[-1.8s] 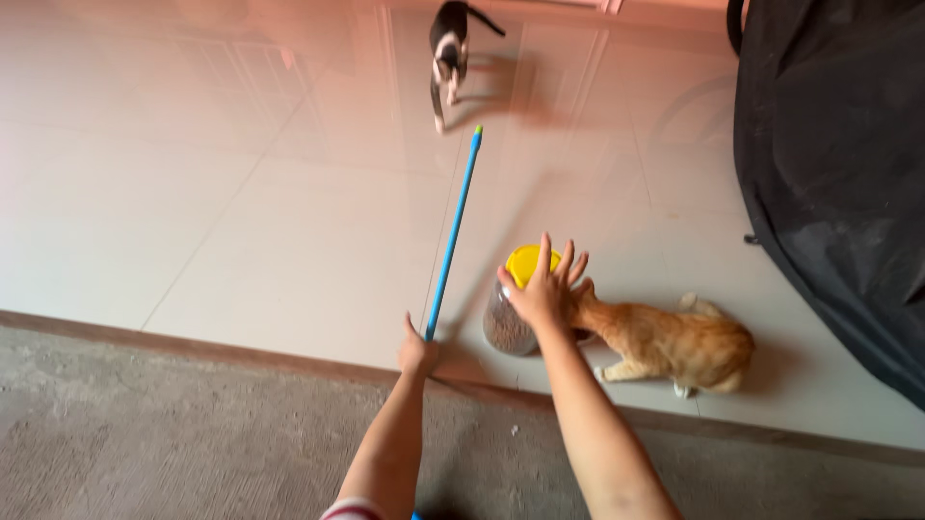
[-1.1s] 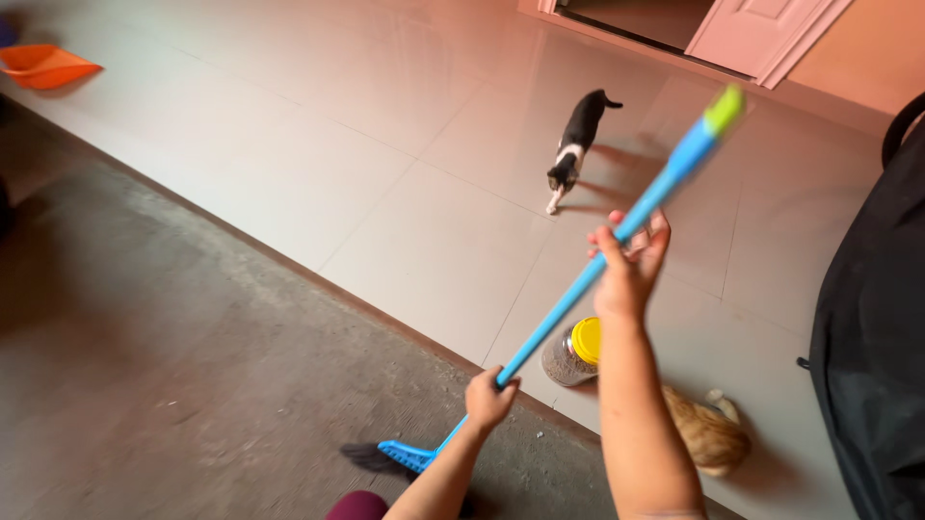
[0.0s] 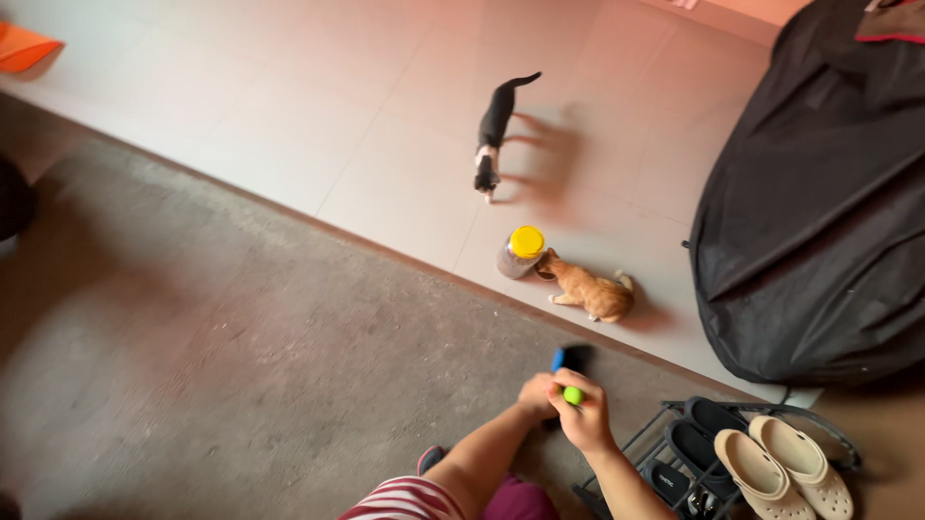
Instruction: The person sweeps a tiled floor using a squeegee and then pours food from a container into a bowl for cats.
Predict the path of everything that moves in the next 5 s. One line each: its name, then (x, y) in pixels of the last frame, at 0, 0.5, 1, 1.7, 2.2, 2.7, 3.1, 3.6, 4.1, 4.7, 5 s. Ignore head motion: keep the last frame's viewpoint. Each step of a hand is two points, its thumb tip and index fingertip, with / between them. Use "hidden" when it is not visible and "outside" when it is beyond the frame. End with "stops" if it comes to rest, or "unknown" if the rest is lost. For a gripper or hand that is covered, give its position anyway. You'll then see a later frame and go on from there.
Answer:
blue broom with green tip and black bristles: (562, 373) (330, 419) (373, 291) (328, 272) (255, 315) (184, 274) (198, 221) (165, 268) (156, 173) (67, 161) (59, 113)
left hand: (574, 395)/(570, 386) (386, 376)/(381, 389) (420, 286)/(412, 280) (359, 224)/(359, 237) (304, 286)/(301, 292) (244, 228)/(241, 236) (231, 226)/(234, 231) (205, 214)/(212, 233) (194, 171)/(207, 183) (117, 127)/(122, 141) (122, 120)/(123, 136)
right hand: (548, 383)/(554, 389) (416, 350)/(412, 372) (380, 290)/(395, 292) (336, 191)/(347, 204) (256, 274)/(284, 277) (179, 159)/(193, 194) (188, 253)/(204, 246) (173, 162)/(189, 175) (159, 163)/(169, 164) (25, 53)/(45, 72) (43, 127)/(59, 127)

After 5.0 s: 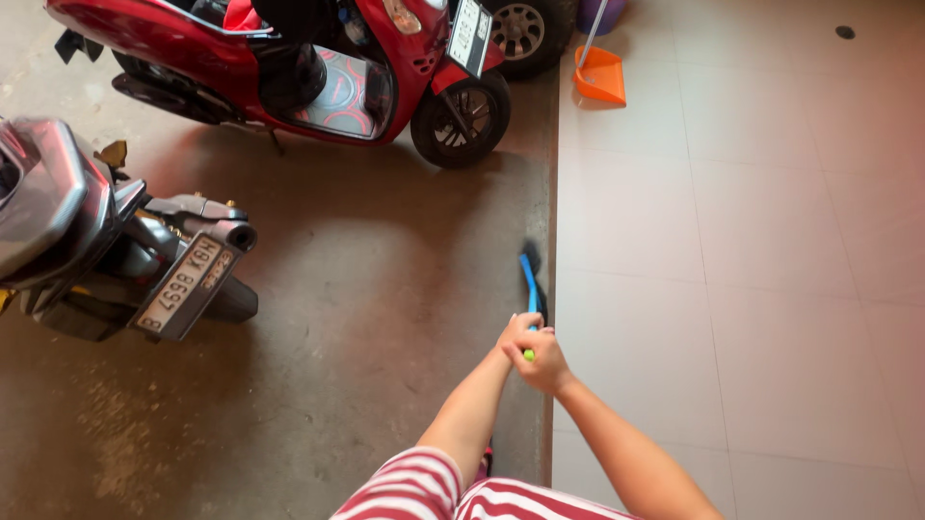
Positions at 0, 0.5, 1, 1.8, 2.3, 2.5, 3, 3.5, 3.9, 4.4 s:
blue broom with green tip and black bristles: (533, 306) (374, 380) (533, 192) (452, 225) (545, 142) (495, 171) (415, 221) (368, 174) (275, 281) (317, 123)
left hand: (555, 329)/(540, 332) (435, 357)/(426, 367) (575, 213)/(566, 213) (513, 207)/(502, 215) (572, 163)/(558, 172) (528, 180)/(520, 193) (453, 198)/(446, 210) (404, 184)/(398, 195) (325, 246)/(321, 258) (347, 137)/(345, 143)
right hand: (506, 345)/(513, 351) (455, 334)/(455, 347) (542, 192)/(544, 198) (522, 163)/(526, 176) (544, 156)/(549, 159) (522, 170)/(526, 175) (454, 156)/(459, 166) (368, 175)/(377, 176) (314, 214)/(324, 224) (296, 144)/(303, 143)

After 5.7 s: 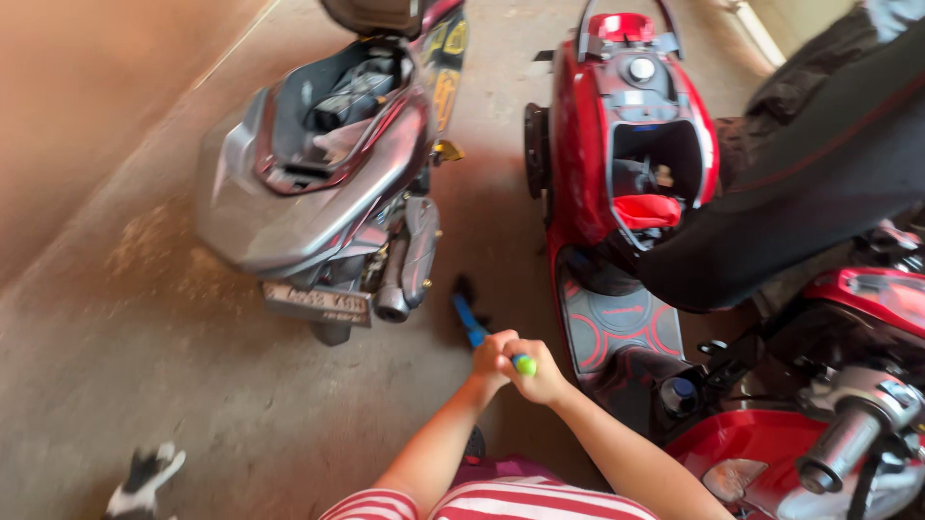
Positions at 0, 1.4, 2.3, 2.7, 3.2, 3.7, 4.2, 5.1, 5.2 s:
blue broom with green tip and black bristles: (481, 338) outside outside (151, 499) outside (121, 450) outside outside outside
left hand: (522, 349)/(511, 353) (308, 502)/(299, 507) outside (231, 448)/(223, 443) (129, 485)/(124, 486) (195, 412)/(185, 401) outside outside/(20, 519) outside
right hand: (498, 361)/(507, 367) outside outside (145, 517)/outside outside (120, 468)/(137, 469) outside outside outside

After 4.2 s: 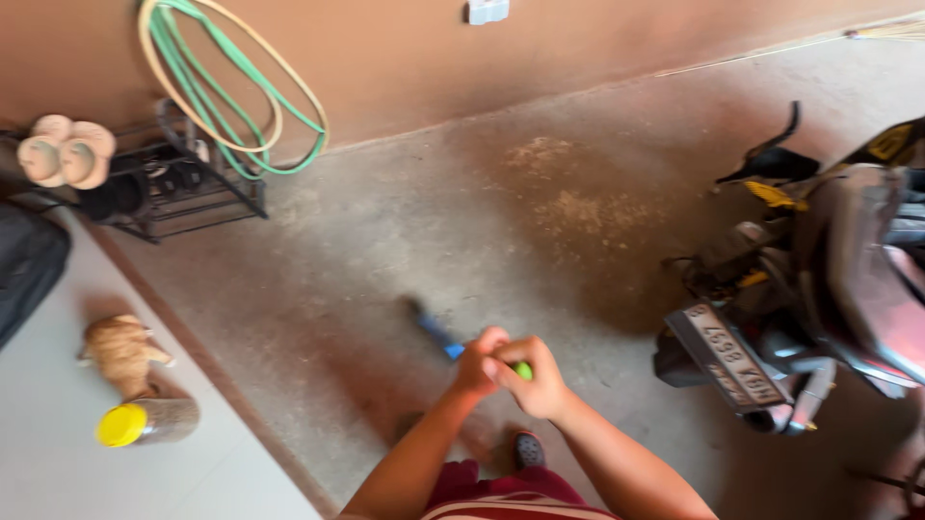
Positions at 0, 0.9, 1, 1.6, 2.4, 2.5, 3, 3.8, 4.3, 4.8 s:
blue broom with green tip and black bristles: (460, 352) (484, 304) (432, 297) (370, 281) (335, 201) (329, 201) (424, 129) (376, 113) (467, 57) (469, 88)
left hand: (517, 354)/(507, 345) (489, 333)/(488, 323) (465, 330)/(458, 320) (425, 278)/(427, 273) (381, 211)/(377, 205) (376, 212)/(378, 208) (443, 165)/(440, 165) (420, 131)/(421, 125) (507, 86)/(501, 79) (506, 111)/(513, 94)
right hand: (488, 366)/(512, 381) (410, 351)/(425, 358) (401, 359)/(419, 367) (421, 273)/(417, 287) (374, 191)/(380, 202) (369, 206)/(374, 217) (379, 150)/(385, 156) (409, 98)/(404, 115) (487, 52)/(487, 67) (504, 74)/(498, 85)

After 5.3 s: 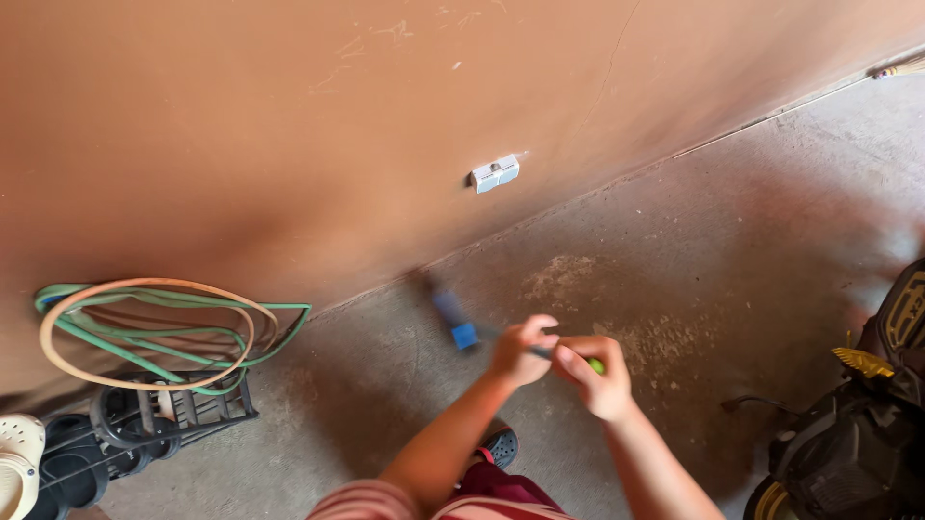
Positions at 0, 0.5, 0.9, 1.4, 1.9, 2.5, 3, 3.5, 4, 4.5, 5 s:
blue broom with green tip and black bristles: (496, 338) (472, 344) (532, 318) (278, 418) (453, 350) (495, 399) (606, 347) (681, 335) (690, 483) (684, 365) outside
left hand: (554, 339)/(550, 325) (519, 349)/(521, 314) (547, 350)/(536, 348) (344, 393)/(334, 402) (482, 373)/(480, 369) (557, 393)/(547, 395) (647, 380)/(634, 380) (695, 408)/(686, 396) (654, 508)/(648, 505) (655, 421)/(671, 421) outside
right hand: (562, 352)/(570, 376) (536, 356)/(530, 364) (483, 390)/(502, 399) (343, 406)/(349, 418) (416, 402)/(419, 409) (602, 365)/(600, 378) (678, 374)/(669, 394) (712, 416)/(710, 420) (669, 437)/(657, 450) (668, 453)/(656, 443) outside

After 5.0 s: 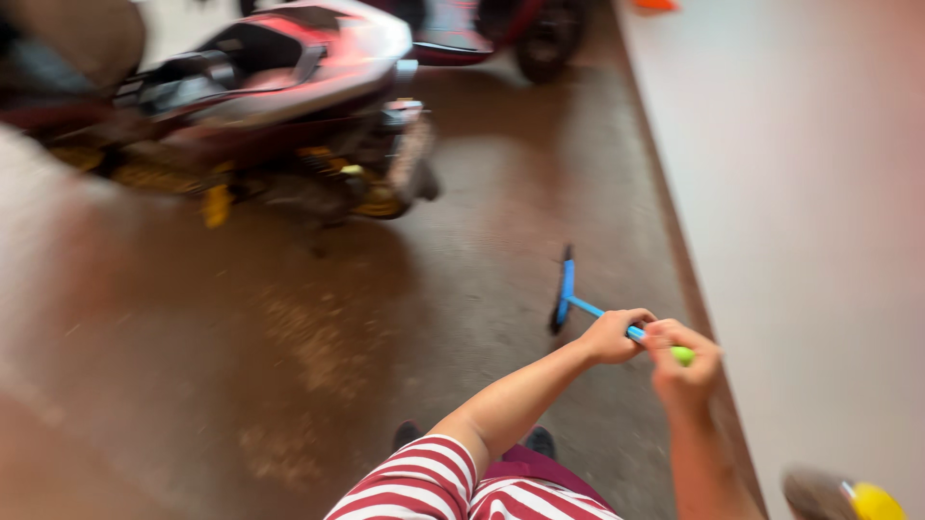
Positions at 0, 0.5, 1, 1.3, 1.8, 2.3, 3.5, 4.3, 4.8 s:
blue broom with green tip and black bristles: (598, 313) (596, 339) (572, 308) (699, 245) (591, 219) (588, 186) (594, 117) (501, 148) (598, 58)
left hand: (653, 346)/(652, 328) (613, 360)/(605, 360) (624, 312)/(607, 315) (734, 275)/(724, 270) (625, 232)/(617, 234) (634, 179)/(622, 184) (624, 105)/(622, 108) (522, 139)/(517, 144) (638, 55)/(628, 58)
right hand: (657, 328)/(650, 341) (609, 377)/(619, 391) (662, 307)/(655, 310) (756, 248)/(753, 264) (651, 207)/(655, 221) (673, 155)/(669, 154) (656, 54)/(651, 60) (532, 96)/(539, 111) (635, 1)/(639, 16)

